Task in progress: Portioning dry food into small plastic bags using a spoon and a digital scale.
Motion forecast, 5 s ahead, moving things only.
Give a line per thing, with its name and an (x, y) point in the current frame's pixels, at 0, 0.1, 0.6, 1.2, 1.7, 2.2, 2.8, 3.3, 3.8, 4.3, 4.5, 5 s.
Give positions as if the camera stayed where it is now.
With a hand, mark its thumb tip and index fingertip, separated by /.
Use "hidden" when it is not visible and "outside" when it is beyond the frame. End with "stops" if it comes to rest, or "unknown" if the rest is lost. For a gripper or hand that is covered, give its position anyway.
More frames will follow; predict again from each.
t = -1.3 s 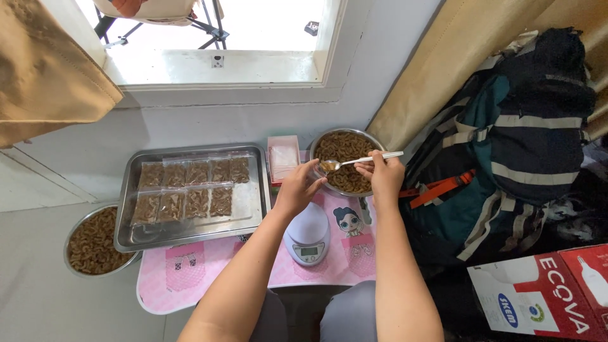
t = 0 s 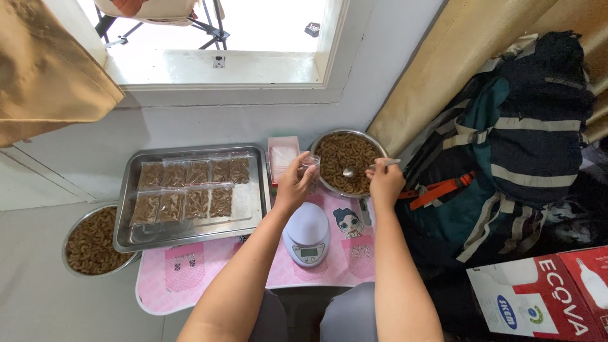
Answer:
white-handled metal spoon: (371, 167) (363, 171) (355, 170) (370, 161) (364, 160) (361, 159) (357, 169) (356, 168) (368, 159) (364, 160) (364, 159) (372, 156)
left hand: (314, 167)/(310, 154) (310, 164)/(305, 151) (318, 168)/(310, 153) (326, 178)/(318, 161) (326, 179)/(318, 160) (327, 179)/(319, 160) (312, 163)/(308, 151) (317, 167)/(310, 152) (326, 175)/(317, 157) (328, 179)/(321, 160) (328, 179)/(320, 160) (321, 172)/(316, 158)
right hand: (380, 161)/(375, 162) (370, 166)/(365, 167) (367, 164)/(361, 166) (384, 155)/(378, 156) (375, 154)/(369, 154) (372, 152)/(367, 152) (363, 163)/(358, 164) (369, 164)/(362, 165) (383, 152)/(376, 154) (375, 155)/(371, 154) (375, 155)/(370, 153) (384, 148)/(377, 149)

